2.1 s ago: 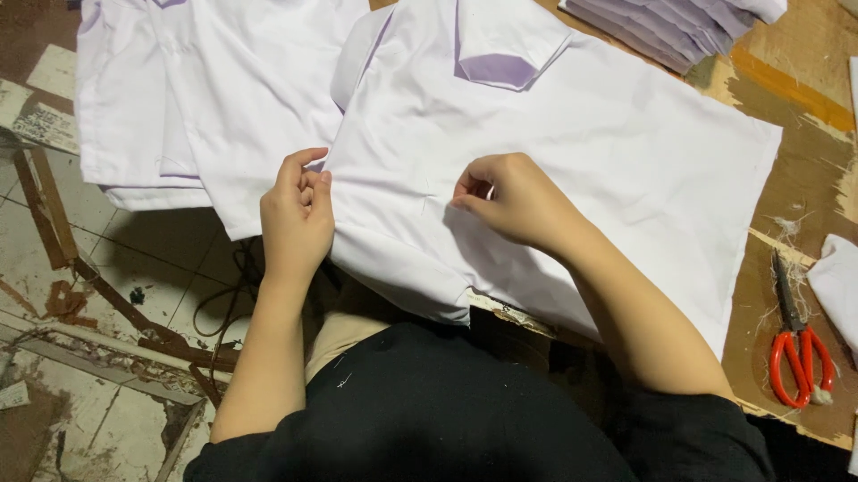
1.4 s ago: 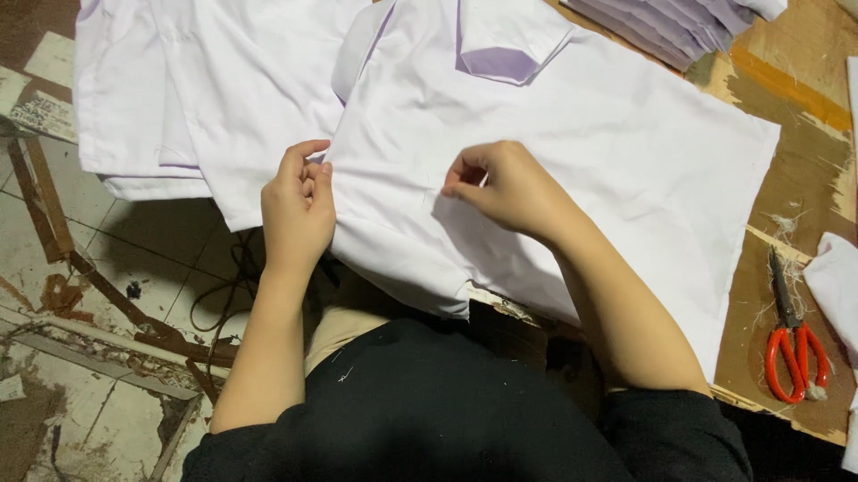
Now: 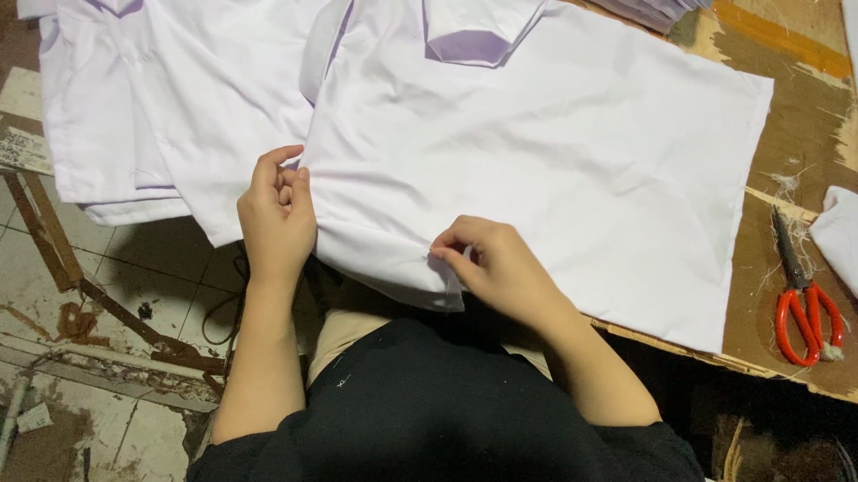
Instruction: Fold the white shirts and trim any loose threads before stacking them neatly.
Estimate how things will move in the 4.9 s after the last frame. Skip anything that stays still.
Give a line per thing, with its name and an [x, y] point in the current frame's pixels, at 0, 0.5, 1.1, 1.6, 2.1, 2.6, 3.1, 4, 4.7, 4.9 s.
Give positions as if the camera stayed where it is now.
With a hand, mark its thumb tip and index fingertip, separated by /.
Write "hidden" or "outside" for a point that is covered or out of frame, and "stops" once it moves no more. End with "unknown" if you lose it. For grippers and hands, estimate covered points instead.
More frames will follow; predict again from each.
white short-sleeved shirt: [520, 158] [520, 158] [531, 147] [546, 151] [525, 158] [547, 160] [543, 161] stops
left hand: [294, 175]/[297, 156] [336, 215]/[296, 162] [325, 199]/[295, 147] [373, 160]/[355, 108] [449, 16]/outside outside [459, 2]/outside outside [445, 14]/outside [434, 13]/outside
right hand: [438, 253]/[435, 254] [431, 256]/[435, 256] [837, 303]/[824, 303] [711, 168]/[706, 161] [503, 44]/[525, 14] [488, 27]/[526, 8] [517, 35]/outside [532, 21]/[543, 11] [532, 61]/[534, 31] [533, 51]/[536, 21]

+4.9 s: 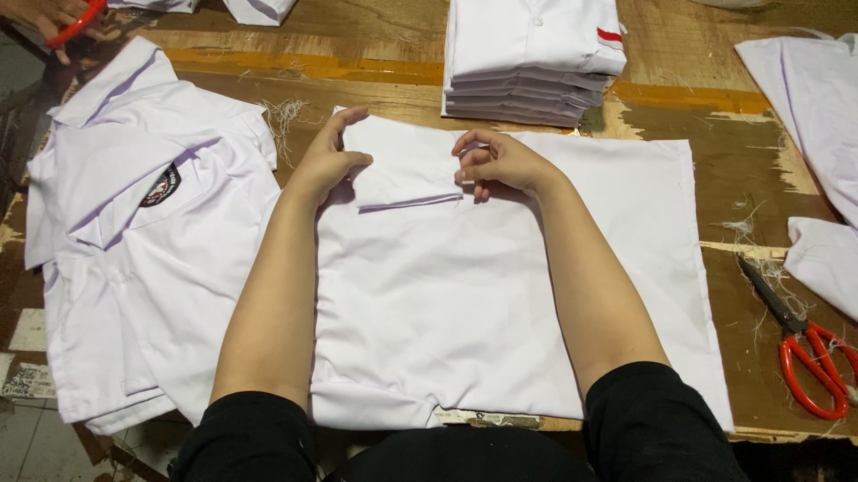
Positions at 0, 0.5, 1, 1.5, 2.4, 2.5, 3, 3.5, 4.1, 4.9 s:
left hand: [369, 167]/[366, 113] [355, 116]/[359, 80] [364, 133]/[368, 106] [338, 129]/[333, 116] [329, 122]/[331, 114] [328, 122]/[330, 114] [327, 120]/[331, 110] [333, 135]/[330, 130] stops
right hand: [460, 177]/[456, 152] [459, 146]/[456, 155] [486, 140]/[474, 130] [463, 152]/[460, 145] [683, 121]/[678, 124] [689, 119]/[680, 118] [738, 58]/[740, 48] [369, 195]/[354, 180] [391, 110]/[391, 109] [397, 119]/[391, 112]

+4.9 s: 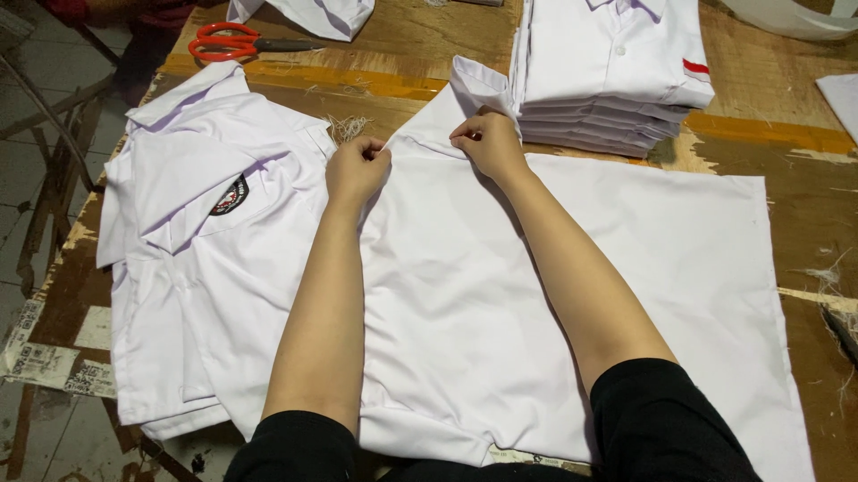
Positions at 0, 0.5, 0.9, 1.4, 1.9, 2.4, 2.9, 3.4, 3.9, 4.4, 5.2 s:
white short-sleeved shirt: [552, 295] [557, 292] [558, 291] [553, 297] [554, 293] [554, 294] [551, 295] [553, 294] [552, 298] [538, 284] [558, 319]
left hand: [388, 155]/[388, 151] [389, 154]/[388, 150] [389, 152]/[389, 147] [359, 208]/[341, 188] [357, 256]/[338, 206] [337, 230]/[341, 202] [346, 226]/[340, 192] [347, 227]/[340, 191] [342, 217]/[334, 192] [343, 230]/[332, 183] [317, 399]/[308, 404]
right hand: [457, 141]/[452, 133] [403, 105]/[404, 107] [380, 105]/[384, 102] [374, 226]/[370, 219] [371, 234]/[369, 227] [353, 113]/[353, 67] [364, 219]/[363, 206] [361, 188]/[359, 185] [424, 193]/[413, 163] [793, 381]/[784, 374] [809, 452]/[824, 466]

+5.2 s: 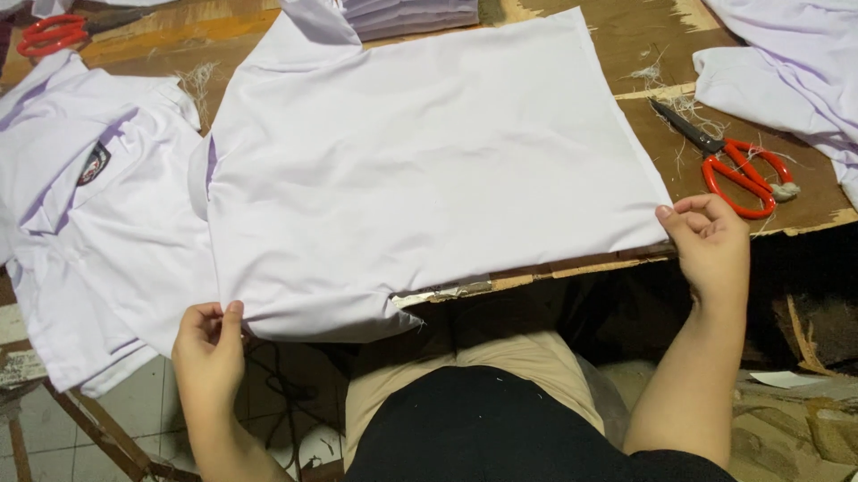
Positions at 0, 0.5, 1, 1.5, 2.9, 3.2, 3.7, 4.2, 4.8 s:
white short-sleeved shirt: [422, 163] [414, 156] [422, 156] [412, 153] [412, 156] [412, 157] [411, 154] [407, 155] [387, 150]
left hand: [234, 304]/[230, 313] [238, 308]/[224, 308] [243, 314]/[228, 305] [233, 309]/[236, 318] [348, 138]/[323, 116] [350, 136]/[321, 118] [350, 139]/[322, 119] [340, 117]/[315, 102] [289, 72]/[257, 59]
right hand: [659, 209]/[672, 214] [617, 201]/[623, 194] [439, 204]/[439, 200] [667, 158]/[678, 180] [573, 50]/[597, 29] [570, 40]/[604, 22] [554, 32]/[582, 3] [537, 6]/outside [519, 20]/outside

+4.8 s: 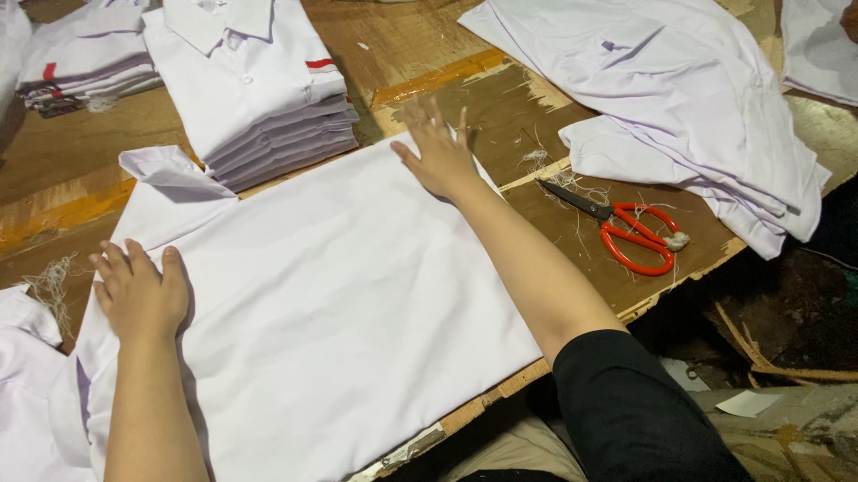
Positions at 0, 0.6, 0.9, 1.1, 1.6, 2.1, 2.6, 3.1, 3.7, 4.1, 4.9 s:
white short-sleeved shirt: [302, 292] [315, 290] [318, 300] [320, 297] [324, 309] [329, 303] [328, 309] [311, 284] [303, 290] [306, 290] [323, 301]
left hand: [167, 251]/[127, 243] [170, 264]/[133, 254] [172, 429]/[157, 380] outside/[175, 459] outside outside outside [68, 321]/[137, 313] [109, 461]/[88, 451] [79, 457]/[91, 460] outside
right hand: [396, 144]/[409, 114] [439, 127]/[459, 95] [446, 209]/[441, 156] [483, 302]/[474, 255] [572, 342]/[563, 321] [585, 335]/[571, 314] [593, 317]/[584, 318] [512, 184]/[509, 184] [544, 242]/[536, 215] [544, 231]/[537, 206] [538, 247]/[558, 247]

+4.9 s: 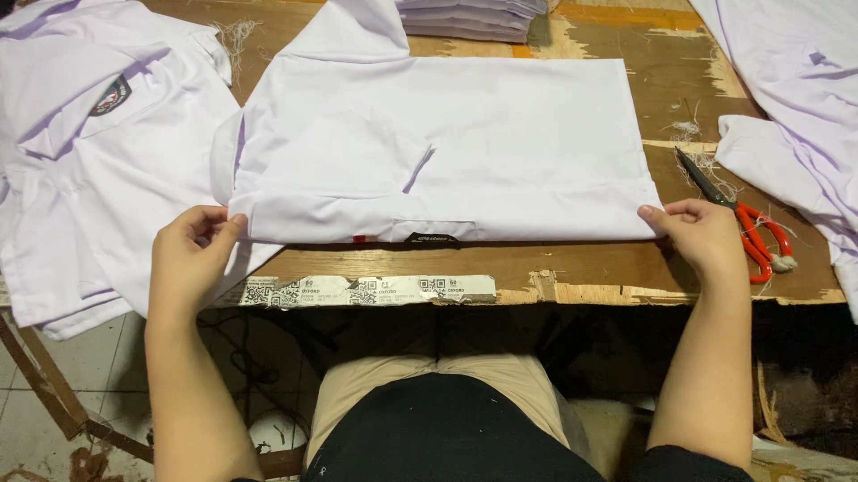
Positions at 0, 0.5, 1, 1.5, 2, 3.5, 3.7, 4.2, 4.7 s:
left hand: [237, 217]/[235, 223] [237, 212]/[235, 218] [238, 218]/[231, 217] [437, 264]/[430, 214] [456, 278]/[444, 225] [450, 261]/[445, 218] [423, 255]/[413, 219] [278, 228]/[261, 190] [238, 225]/[228, 211]
right hand: [643, 210]/[660, 220] [652, 203]/[657, 218] [654, 201]/[663, 214] [506, 197]/[502, 187] [404, 143]/[408, 135] [504, 248]/[504, 215] [570, 237]/[583, 212] [607, 218]/[633, 189] [641, 213]/[656, 219]

